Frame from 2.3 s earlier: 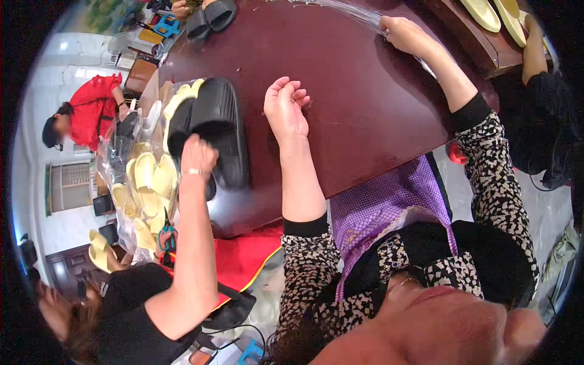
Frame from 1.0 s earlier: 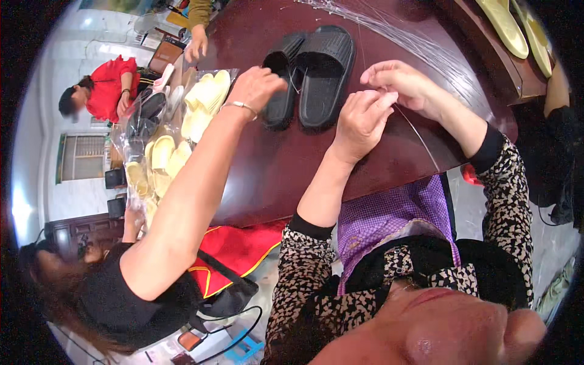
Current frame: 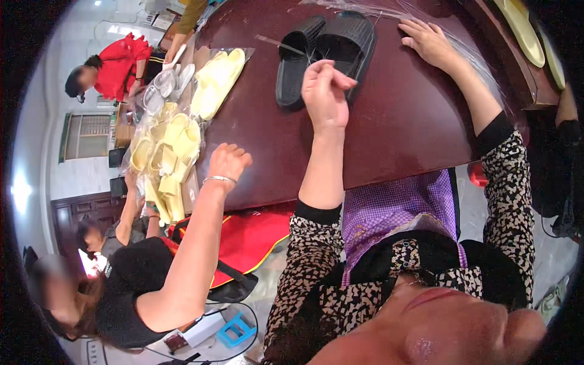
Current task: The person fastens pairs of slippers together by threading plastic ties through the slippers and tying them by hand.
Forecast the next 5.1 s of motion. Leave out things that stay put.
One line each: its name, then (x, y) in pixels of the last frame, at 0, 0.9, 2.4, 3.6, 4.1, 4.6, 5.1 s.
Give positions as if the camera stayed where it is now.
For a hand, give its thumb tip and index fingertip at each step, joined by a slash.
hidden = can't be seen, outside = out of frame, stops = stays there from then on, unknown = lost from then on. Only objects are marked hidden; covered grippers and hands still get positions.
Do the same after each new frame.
clear plastic tie: (306, 57) (305, 74) (333, 74) (383, 73) (394, 82) (397, 62) (389, 59)
left hand: (331, 65)/(333, 63) (289, 63)/(292, 62) (330, 62)/(335, 61) (385, 65)/(390, 69) (395, 71)/(397, 73) (389, 67)/(392, 69) (375, 63)/(377, 63)
right hand: (404, 41)/(403, 25) (391, 26)/(383, 12) unknown

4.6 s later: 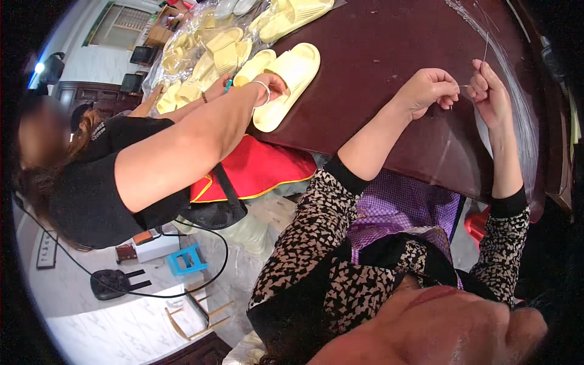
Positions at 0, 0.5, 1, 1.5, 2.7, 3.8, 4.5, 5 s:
clear plastic tie: (464, 87) (459, 80) (459, 87) (468, 103) (456, 80) (440, 70) (427, 101) (443, 101)
left hand: (456, 87)/(457, 90) (447, 76)/(449, 77) (452, 85)/(450, 85) (461, 103)/(460, 100) (458, 89)/(457, 92) (399, 47)/(399, 48) (361, 96)/(365, 98) (364, 101)/(367, 102)
right hand: (485, 63)/(474, 60) (482, 63)/(472, 61) (479, 64)/(468, 62) (474, 64)/(464, 62) (462, 70)/(455, 70) (484, 61)/(473, 58) (483, 66)/(473, 61) (469, 69)/(461, 70)

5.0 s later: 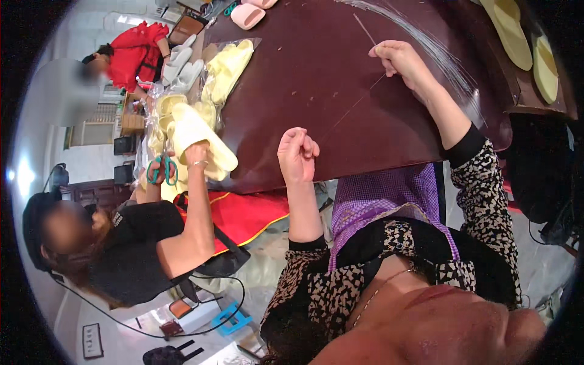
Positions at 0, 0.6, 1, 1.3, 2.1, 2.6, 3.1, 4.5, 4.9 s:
clear plastic tie: (367, 93) (374, 82) (384, 72) (383, 78) hidden hidden (383, 74) (398, 68) (401, 67)
left hand: (299, 132)/(303, 131) (301, 130)/(304, 127) (295, 132)/(283, 124) (306, 115)/(294, 96) unknown
right hand: (378, 49)/(372, 54) (375, 47)/(369, 51) (382, 41)/(377, 44) (383, 40)/(378, 43) (375, 56)/(367, 60) (387, 44)/(380, 48) (379, 37)/(373, 41) (395, 37)/(386, 39) (394, 39)/(385, 42)

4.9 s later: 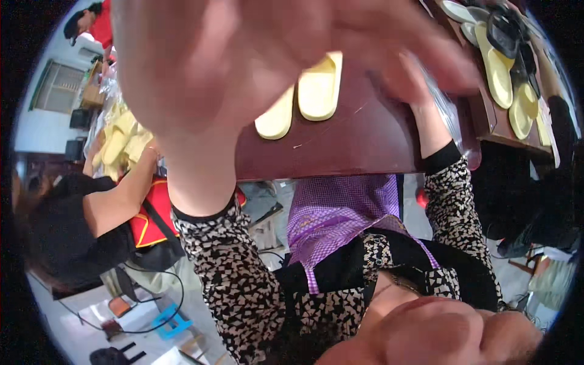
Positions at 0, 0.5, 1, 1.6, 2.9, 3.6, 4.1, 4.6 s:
pair of yellow slippers: (301, 96) (301, 96) (301, 96) (301, 96) (301, 96) (313, 79) (338, 103) (333, 105)
clear plastic tie: (387, 80) (391, 80) (382, 95) (379, 87) (329, 81) (335, 44) (335, 63) (345, 58)
left hand: (163, 19)/outside (112, 96)/(161, 12) (95, 102)/(106, 51) (233, 52)/(250, 9) (306, 102)/(305, 101) (306, 81)/(303, 84) (322, 96)/(319, 99) (328, 96)/(325, 97)
right hand: (388, 53)/(379, 54) (391, 51)/(383, 53) (391, 55)/(383, 58) (390, 51)/(382, 53) (342, 67)/(340, 76) (350, 34)/(347, 33) (348, 53)/(347, 52) (358, 53)/(356, 48)

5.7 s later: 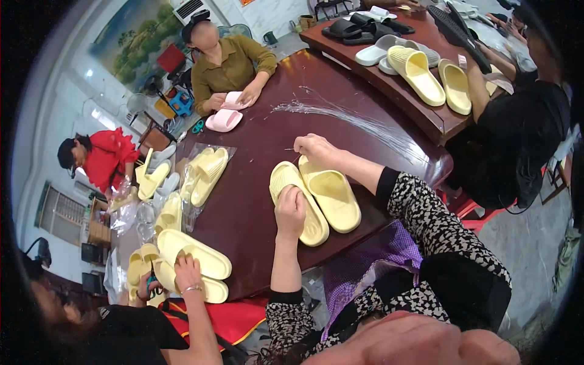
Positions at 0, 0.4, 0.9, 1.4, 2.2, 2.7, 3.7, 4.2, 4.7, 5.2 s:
pair of yellow slippers: (315, 196) (310, 197) (310, 197) (310, 197) (310, 197) (310, 197) (310, 197) (310, 197) (310, 197) (315, 179)
clear plastic tie: (294, 155) (293, 149) (294, 147) (292, 151) (294, 154) (294, 154) (294, 155) (282, 145) (282, 163) (288, 153)
left hand: (298, 193)/(298, 190) (288, 161)/(285, 153) (291, 152)/(290, 152) (285, 153)/(289, 154) (285, 155)/(290, 155) (286, 155)/(290, 155) (290, 158)/(293, 159) (266, 155)/(267, 151) (259, 179)/(258, 176) (263, 184)/(263, 179)
right hand: (302, 153)/(298, 150) (300, 147)/(297, 145) (297, 144)/(296, 141) (299, 151)/(297, 150) (301, 154)/(297, 153) (301, 153)/(297, 152) (301, 152)/(298, 152) (301, 144)/(298, 141) (308, 179)/(297, 173) (319, 174)/(319, 171)

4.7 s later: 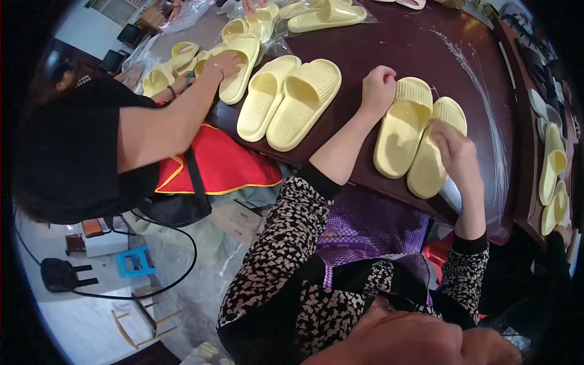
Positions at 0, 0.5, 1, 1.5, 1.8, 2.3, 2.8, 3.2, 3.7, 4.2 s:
pair of yellow slippers: (420, 137) (441, 138) (558, 155) (552, 146) (552, 146) (552, 146) (552, 146) (552, 146) hidden hidden
pair of yellow slippers: (287, 102) (287, 102) (287, 102) (287, 102) (287, 102) (305, 105) (401, 121) (428, 138) (435, 140) (435, 140)
clear plastic tie: hidden hidden hidden hidden hidden (488, 134) (505, 132) (500, 149) (473, 145) (438, 149)
left hand: (388, 74)/(389, 71) (386, 82)/(389, 78) (385, 92)/(387, 88) (370, 80)/(371, 74) (289, 105)/(285, 97) (301, 96)/(290, 95) (403, 105)/(392, 104) (430, 123)/(421, 116) (463, 137)/(467, 134) (421, 146)/(423, 144)
right hand: (440, 132)/(437, 117) (441, 134)/(443, 132) (557, 149)/(562, 139) (498, 135)/(500, 130) (481, 130)/(485, 130) (491, 133)/(491, 133) (509, 129)/(506, 124) (513, 133)/(513, 124) (475, 137)/(472, 127) (448, 159)/(447, 157)

